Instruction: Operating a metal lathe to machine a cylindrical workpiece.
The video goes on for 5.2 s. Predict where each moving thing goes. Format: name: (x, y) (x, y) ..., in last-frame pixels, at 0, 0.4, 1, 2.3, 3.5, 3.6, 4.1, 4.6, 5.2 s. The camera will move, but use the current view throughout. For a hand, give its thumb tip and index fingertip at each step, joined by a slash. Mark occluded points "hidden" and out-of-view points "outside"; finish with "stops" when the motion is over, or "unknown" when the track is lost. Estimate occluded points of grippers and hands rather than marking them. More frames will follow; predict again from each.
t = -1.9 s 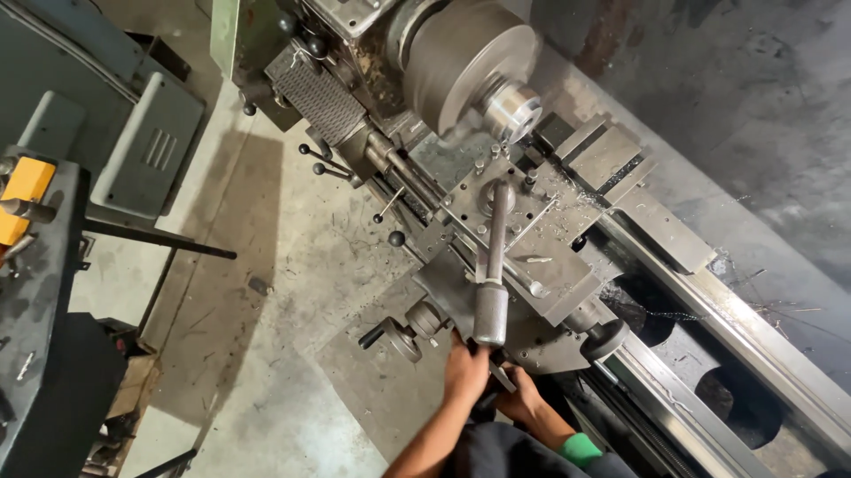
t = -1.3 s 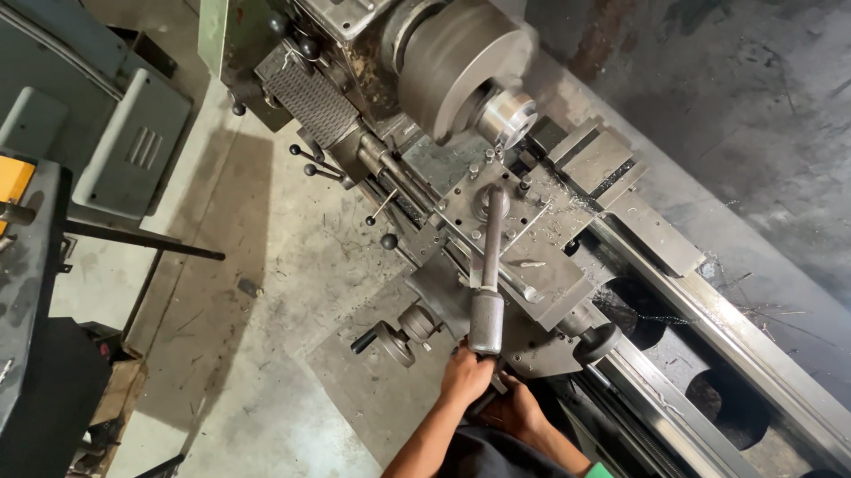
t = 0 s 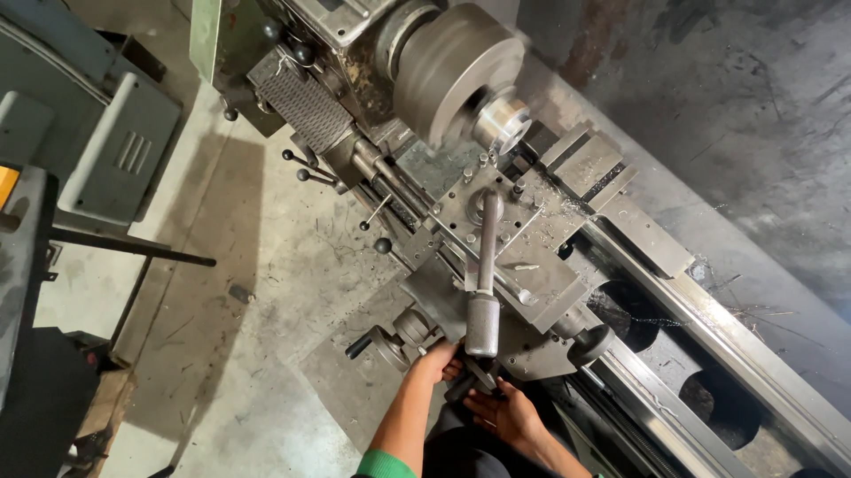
large dark carriage handwheel: (479, 374) (478, 374) (487, 385) (484, 381) (491, 382) stops
left hand: (467, 335)/(458, 354) (466, 333)/(456, 353) (498, 389)/(490, 369) (413, 367)/(382, 316) (496, 369)/(461, 344) (492, 366)/(469, 346) (484, 345)/(487, 362) (505, 370)/(456, 345) (489, 365)/(477, 358)
right hand: (502, 382)/(491, 377) (498, 382)/(483, 390) (492, 367)/(481, 374) (475, 366)/(468, 371) (504, 374)/(486, 378) (504, 371)/(489, 375) (483, 369)/(478, 383) (496, 370)/(478, 370) (490, 369)/(480, 388)

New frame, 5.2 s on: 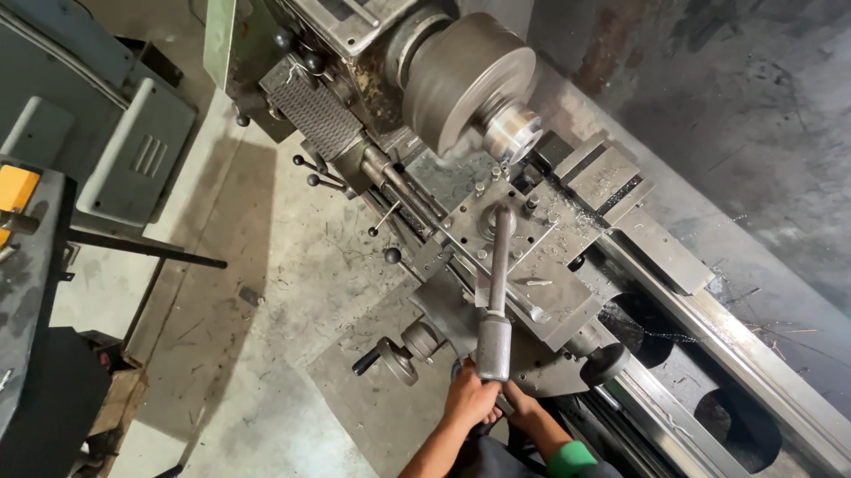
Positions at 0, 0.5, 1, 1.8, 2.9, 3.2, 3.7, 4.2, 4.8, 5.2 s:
large dark carriage handwheel: (497, 396) (493, 390) (498, 395) (489, 388) (395, 355) (405, 333) (487, 367) stops
left hand: (496, 377)/(485, 369) (493, 360)/(490, 373) (502, 376)/(479, 354) (489, 355)/(480, 364) (411, 368)/(393, 325) (423, 354)/(389, 307) (513, 388)/(489, 342) (509, 394)/(479, 343) (435, 377)/(404, 320) (441, 372)/(408, 312)
right hand: (498, 378)/(487, 398) (495, 379)/(483, 386) (508, 384)/(488, 390) (505, 391)/(480, 395) (421, 350)/(411, 368) (418, 339)/(409, 345) (495, 375)/(487, 377) (505, 355)/(494, 366) (495, 363)/(486, 383) (508, 376)/(494, 379)

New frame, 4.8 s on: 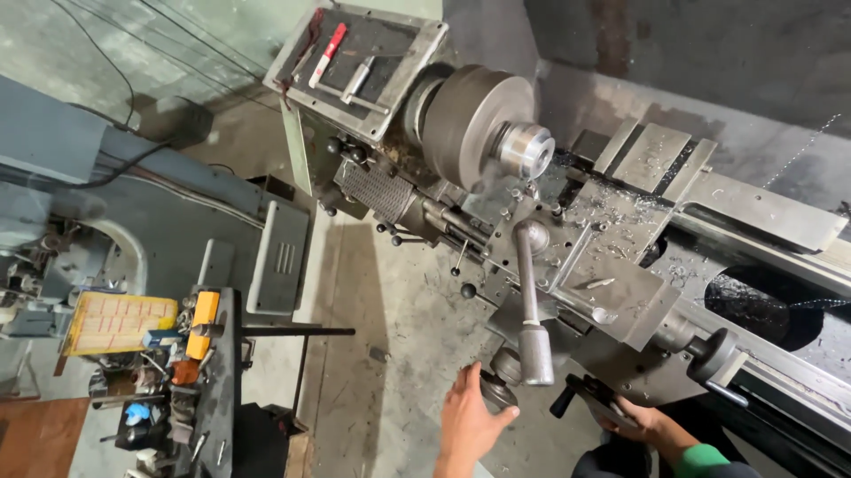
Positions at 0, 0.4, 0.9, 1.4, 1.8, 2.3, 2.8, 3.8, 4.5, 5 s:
left hand: (516, 413)/(476, 362) (521, 407)/(474, 354) (623, 396)/(563, 365) (594, 384)/(596, 394) (582, 376)/(589, 382) (610, 396)/(554, 372) (585, 378)/(587, 384) (568, 369)/(579, 382) stops
right hand: (607, 390)/(602, 414) (622, 403)/(606, 408) (634, 405)/(614, 409) (616, 389)/(603, 402) (608, 395)/(593, 398) (631, 396)/(605, 397) (614, 381)/(594, 394) (612, 391)/(599, 406) (610, 391)/(596, 412) (610, 392)/(592, 412)

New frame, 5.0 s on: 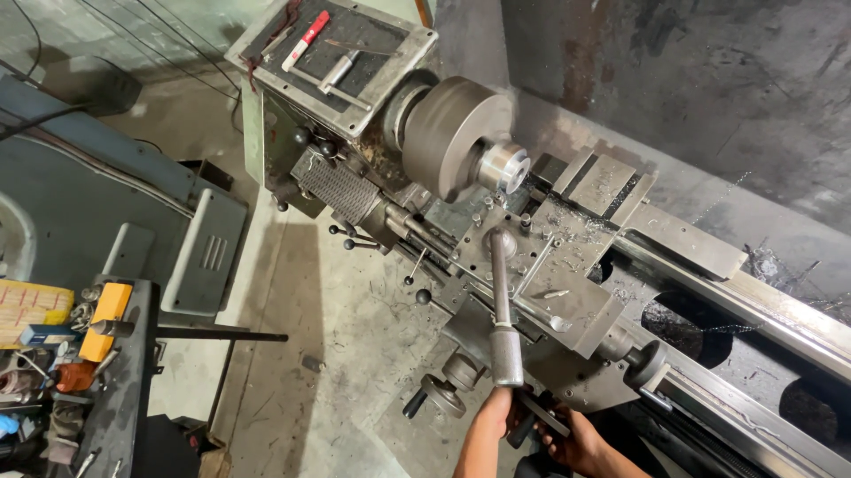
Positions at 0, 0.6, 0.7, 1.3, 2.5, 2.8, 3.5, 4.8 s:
large dark carriage handwheel: (540, 413) (538, 412) (542, 415) (543, 419) (544, 430) (543, 428) (543, 431) (542, 437)
small cross-slide handwheel with black handle: (443, 396) (443, 396) (443, 396) (443, 396) (439, 404) (440, 406) (430, 410) (430, 410)
left hand: (523, 382)/(532, 394) (521, 379)/(532, 390) (527, 386)/(528, 397) (549, 435)/(539, 426) (456, 426)/(418, 375) (463, 425)/(421, 374) (550, 421)/(525, 413) (525, 407)/(494, 395)
right hand: (558, 406)/(540, 425) (565, 414)/(549, 414) (571, 413)/(551, 411) (550, 414)/(541, 426) (548, 417)/(543, 428) (544, 407)/(537, 426) (565, 426)/(547, 448) (551, 421)/(533, 425)

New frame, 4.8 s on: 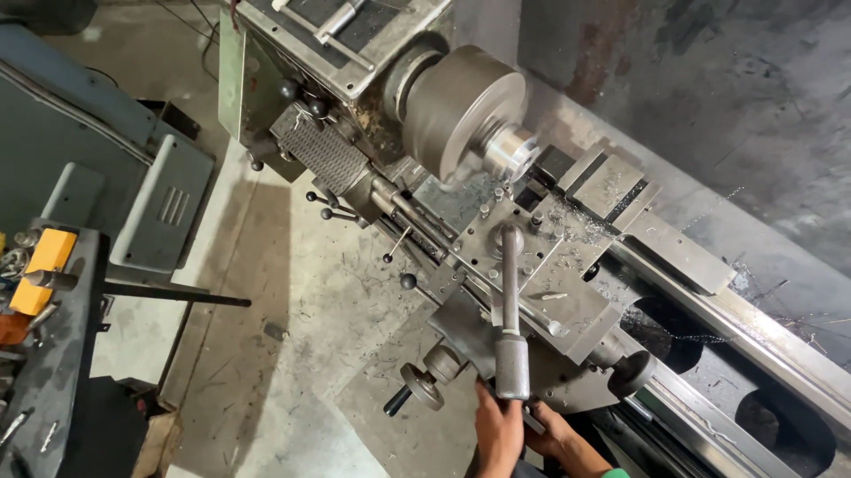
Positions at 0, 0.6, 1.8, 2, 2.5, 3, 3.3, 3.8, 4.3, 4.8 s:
left hand: (518, 389)/(486, 375) (529, 396)/(507, 383) (525, 396)/(489, 377) (543, 412)/(492, 381) (526, 398)/(513, 390) (514, 374)/(522, 394) (517, 373)/(521, 398) (515, 381)/(520, 401) (522, 430)/(509, 412) (543, 433)/(503, 375)
right hand: (528, 398)/(510, 401) (539, 401)/(522, 410) (531, 400)/(515, 408) (539, 398)/(518, 402) (536, 405)/(528, 415) (537, 410)/(522, 414) (536, 410)/(519, 421) (538, 413)/(516, 421) (518, 419)/(512, 422) (543, 423)/(533, 433)

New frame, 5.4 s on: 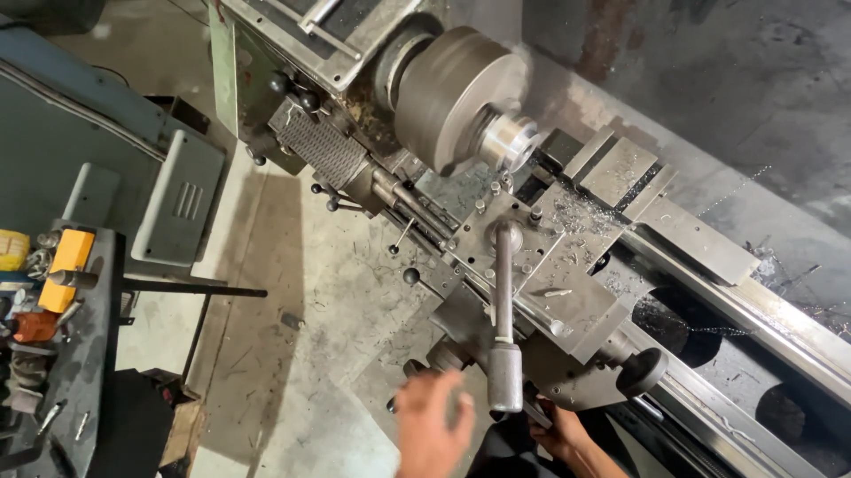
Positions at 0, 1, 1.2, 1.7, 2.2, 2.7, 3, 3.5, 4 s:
left hand: (472, 402)/(459, 375) (446, 406)/(410, 347) (459, 405)/(423, 359) (541, 396)/(514, 376) (524, 375)/(528, 390) (535, 390)/(491, 367) (539, 400)/(510, 382) (527, 372)/(521, 379) (512, 359)/(518, 373)
right hand: (544, 394)/(538, 403) (536, 395)/(528, 406) (542, 395)/(532, 406) (557, 401)/(534, 406) (530, 402)/(522, 400) stops

